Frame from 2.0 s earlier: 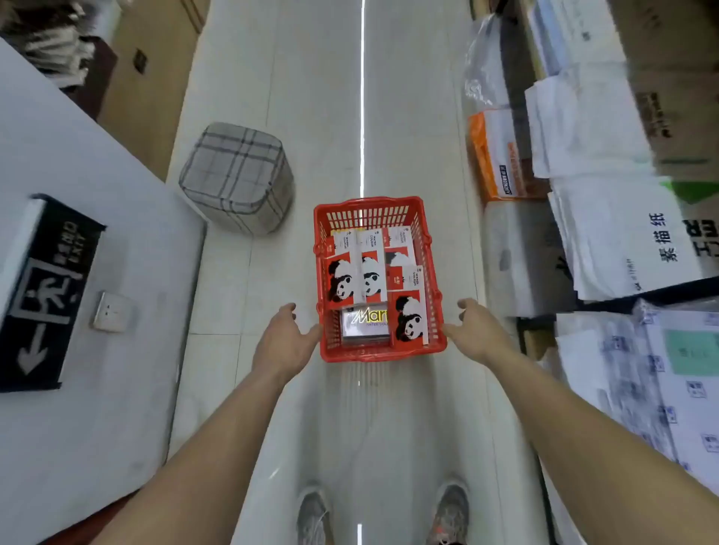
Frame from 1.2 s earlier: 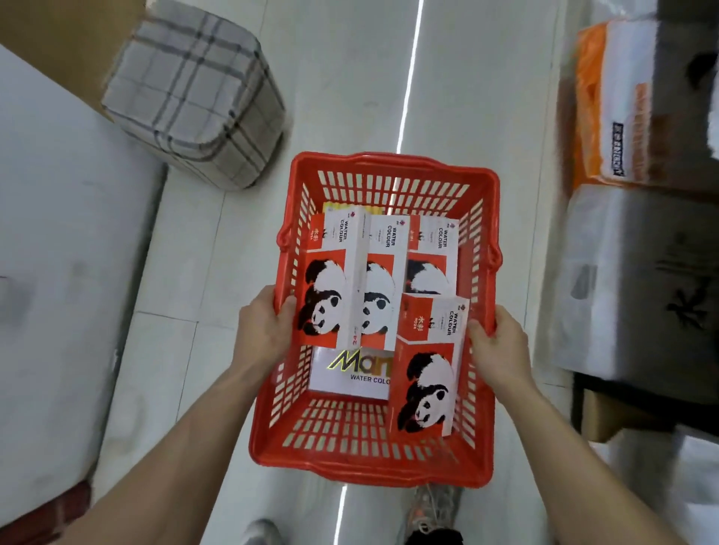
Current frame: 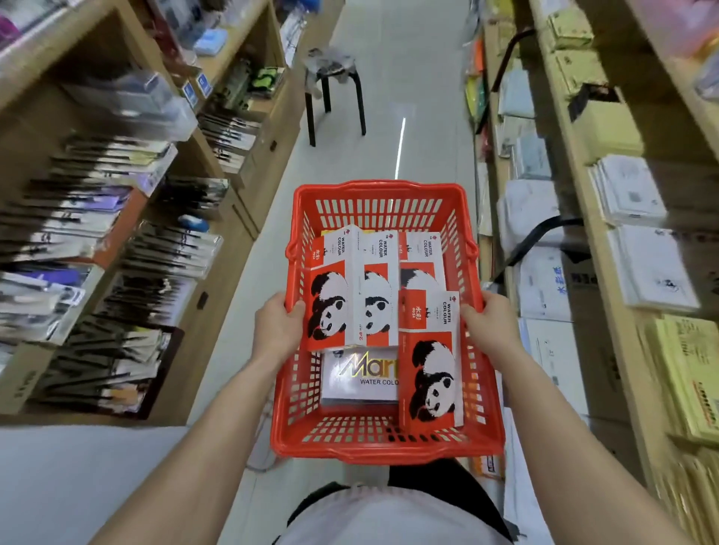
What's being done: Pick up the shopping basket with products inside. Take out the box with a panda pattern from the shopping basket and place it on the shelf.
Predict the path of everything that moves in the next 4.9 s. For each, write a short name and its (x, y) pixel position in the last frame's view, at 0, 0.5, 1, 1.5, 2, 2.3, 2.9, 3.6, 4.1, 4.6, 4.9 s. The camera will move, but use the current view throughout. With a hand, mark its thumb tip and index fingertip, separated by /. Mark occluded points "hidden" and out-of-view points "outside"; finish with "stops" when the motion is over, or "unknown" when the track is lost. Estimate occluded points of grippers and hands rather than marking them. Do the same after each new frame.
red plastic shopping basket: (384, 320) (388, 149) (359, 38) outside outside outside (325, 10) outside stops
red and white panda watercolour box: (430, 362) (430, 362) (430, 362) (430, 362) (430, 362) (430, 362) (430, 362) (337, 22) outside outside outside
pair of red and white panda watercolour boxes: (352, 288) (352, 288) (352, 288) (352, 288) (352, 288) (352, 288) (352, 288) (352, 288) (352, 288) (322, 16) (319, 13)
left hand: (300, 298)/(303, 305) (323, 138)/(325, 144) (310, 35)/(312, 41) outside outside outside (298, 19)/(298, 19) (313, 14)/(305, 14) (322, 1)/(318, 5) outside outside
right hand: (462, 303)/(456, 299) (436, 133)/(434, 132) (401, 28)/(397, 25) outside outside outside (350, 16)/(348, 14) (334, 17)/(332, 21) outside (321, 8)/(328, 22) (315, 5)/(325, 18)

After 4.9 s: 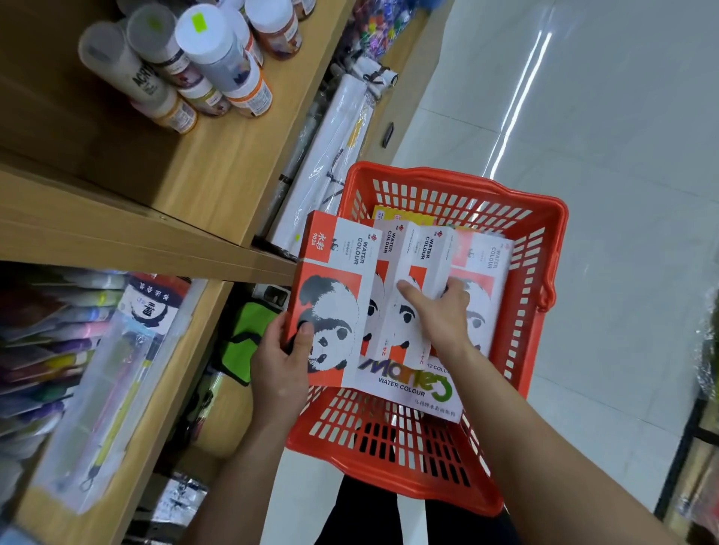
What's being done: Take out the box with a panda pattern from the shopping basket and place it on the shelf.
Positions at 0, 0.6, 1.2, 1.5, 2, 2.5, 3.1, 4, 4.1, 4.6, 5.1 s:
red and white panda watercolour box: (333, 299) (327, 311) (451, 294) (455, 297) (456, 297) (440, 301) (239, 388) outside outside outside outside
pair of red and white panda watercolour boxes: (407, 292) (429, 301) (570, 423) (570, 431) (569, 433) (575, 419) (448, 402) hidden hidden hidden hidden
red and white panda watercolour box: (481, 281) (481, 281) (481, 281) (466, 276) (438, 266) (407, 255) (160, 327) hidden hidden hidden outside
left hand: (305, 321)/(302, 314) (297, 334)/(296, 321) (439, 315)/(429, 306) (469, 333)/(446, 297) (461, 321)/(438, 296) (462, 321)/(437, 280) outside unknown
right hand: (398, 282)/(425, 280) (433, 299)/(476, 283) (604, 446)/(621, 421) (612, 454)/(624, 432) (605, 451)/(630, 422) (620, 439)/(650, 412) outside/(537, 337) unknown

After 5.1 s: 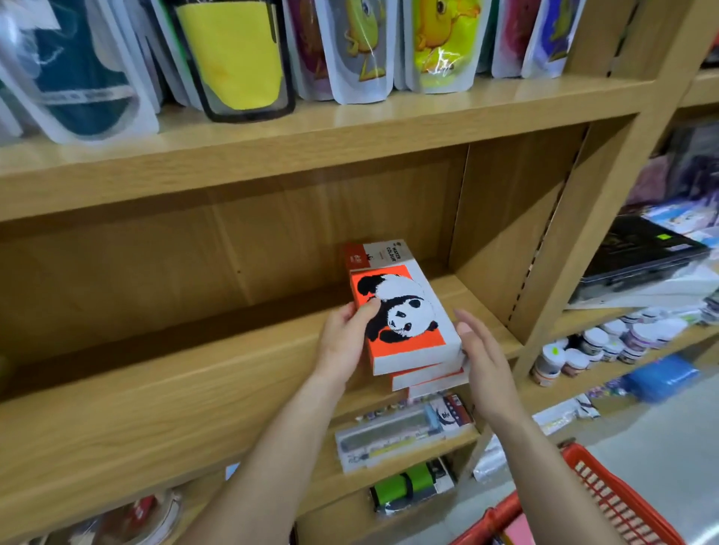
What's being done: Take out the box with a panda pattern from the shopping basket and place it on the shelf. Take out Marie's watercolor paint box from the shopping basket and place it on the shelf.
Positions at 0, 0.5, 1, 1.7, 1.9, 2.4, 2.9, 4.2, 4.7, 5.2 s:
red and white panda watercolour box: (399, 301) (417, 282) (451, 248) stops
pair of red and white panda watercolour boxes: (429, 376) (429, 376) (429, 376) (475, 320) (450, 306) (461, 310) stops
red and white panda watercolour box: (416, 360) (439, 343) (480, 299) (475, 298) (452, 282) (466, 287) stops
left hand: (377, 303)/(385, 305) (425, 305)/(408, 284) (474, 264)/(438, 258) (466, 324)/(430, 275) (465, 324)/(428, 275) (466, 339)/(434, 291) outside/(512, 533) (496, 544)/(496, 499) outside/(498, 500) outside/(498, 501)
right hand: (464, 325)/(451, 305) (471, 322)/(466, 303) (458, 357)/(473, 327) (493, 328)/(513, 289) (471, 313)/(483, 273) (506, 406)/(518, 372) outside outside stops

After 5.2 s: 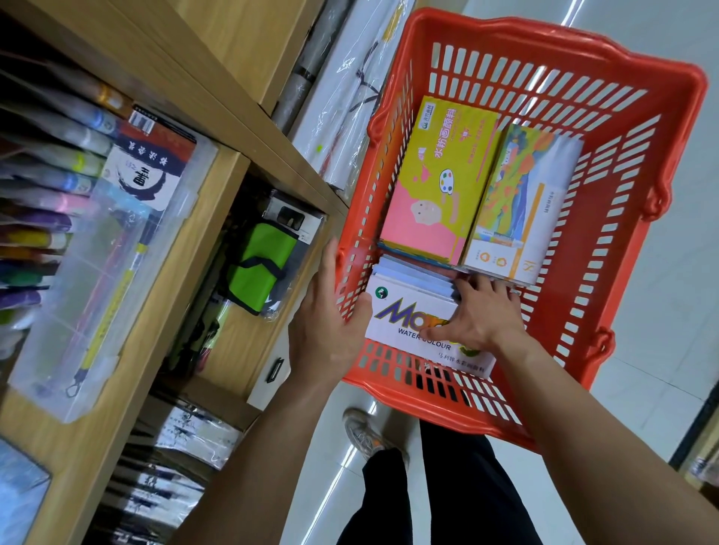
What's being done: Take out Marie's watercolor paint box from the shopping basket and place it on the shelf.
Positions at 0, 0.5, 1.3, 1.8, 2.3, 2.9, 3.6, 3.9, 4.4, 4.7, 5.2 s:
stack of white Marie's watercolour boxes: (427, 320) (429, 327) (557, 284) outside outside outside hidden hidden hidden hidden hidden
blue paint box with building picture: hidden hidden (426, 312) (439, 304) (431, 309) (458, 298) hidden hidden hidden hidden hidden
left hand: (367, 295)/(333, 236) (365, 293)/(332, 238) (370, 298)/(350, 254) (438, 315)/(446, 275) (423, 312)/(441, 278) (453, 302)/(455, 276) unknown
right hand: (415, 332)/(452, 285) (422, 338)/(453, 303) (537, 313)/(563, 268) outside outside outside unknown

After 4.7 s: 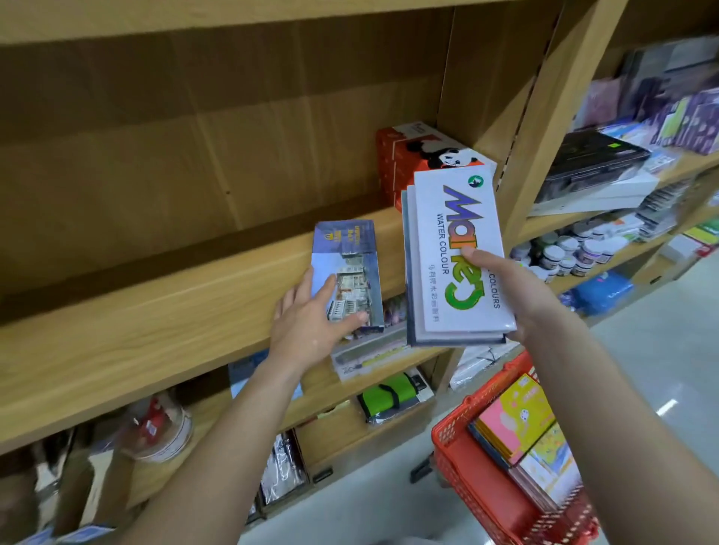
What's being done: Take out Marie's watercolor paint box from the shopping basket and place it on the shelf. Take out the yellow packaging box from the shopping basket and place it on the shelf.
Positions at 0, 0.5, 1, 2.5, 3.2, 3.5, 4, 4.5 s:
stack of white Marie's watercolour boxes: (458, 254) (385, 235) (360, 235) (390, 193) (383, 194) hidden hidden hidden
blue paint box with building picture: (346, 276) (323, 272) (314, 272) (379, 242) (381, 257) hidden hidden hidden
left hand: (367, 309)/(334, 272) (308, 317)/(302, 294) (326, 308)/(300, 277) (399, 250)/(373, 225) (481, 414)/(479, 392) (501, 400)/(498, 383) (491, 390)/(500, 375) (490, 387)/(505, 371)
right hand: (460, 254)/(449, 260) (378, 229)/(376, 235) (362, 225)/(358, 242) (414, 278)/(437, 238) (575, 471)/(585, 471) (549, 450)/(561, 449) (542, 408)/(557, 410) (521, 409)/(551, 414)

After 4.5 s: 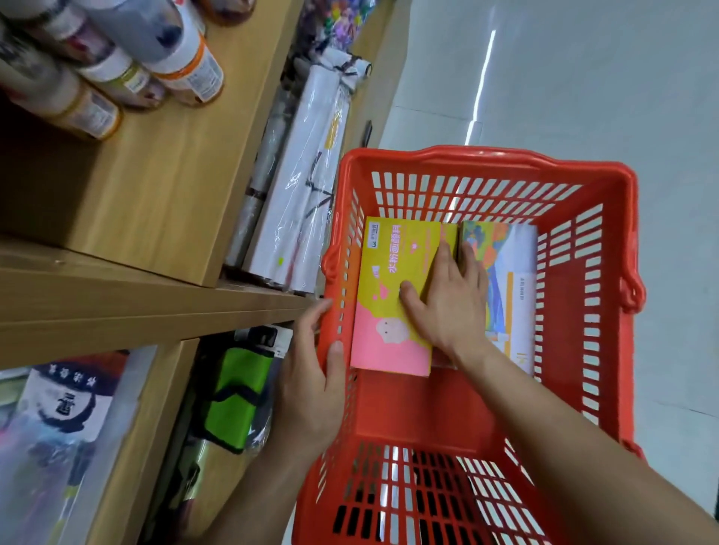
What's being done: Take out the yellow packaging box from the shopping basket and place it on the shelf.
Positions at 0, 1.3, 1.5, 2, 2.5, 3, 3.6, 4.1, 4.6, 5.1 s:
stack of yellow-pink and blue paint boxes: (402, 296) (400, 339) (399, 357) (399, 373) (403, 376) (405, 396) (439, 398) (451, 388) (455, 391) (481, 384)
left hand: (332, 339)/(331, 298) (333, 342)/(329, 299) (332, 341)/(328, 300) (333, 343)/(329, 302) (333, 343)/(330, 305) (332, 344)/(327, 304) (345, 348)/(336, 305) (465, 419)/(422, 332) (474, 416)/(441, 335) (531, 423)/(463, 293)
right hand: (406, 283)/(448, 245) (391, 267)/(425, 251) (387, 282)/(417, 245) (378, 296)/(418, 251) (377, 332)/(404, 269) (400, 399)/(392, 313) (461, 414)/(481, 337) (475, 415)/(489, 330) (490, 412)/(502, 318) (580, 410)/(544, 275)

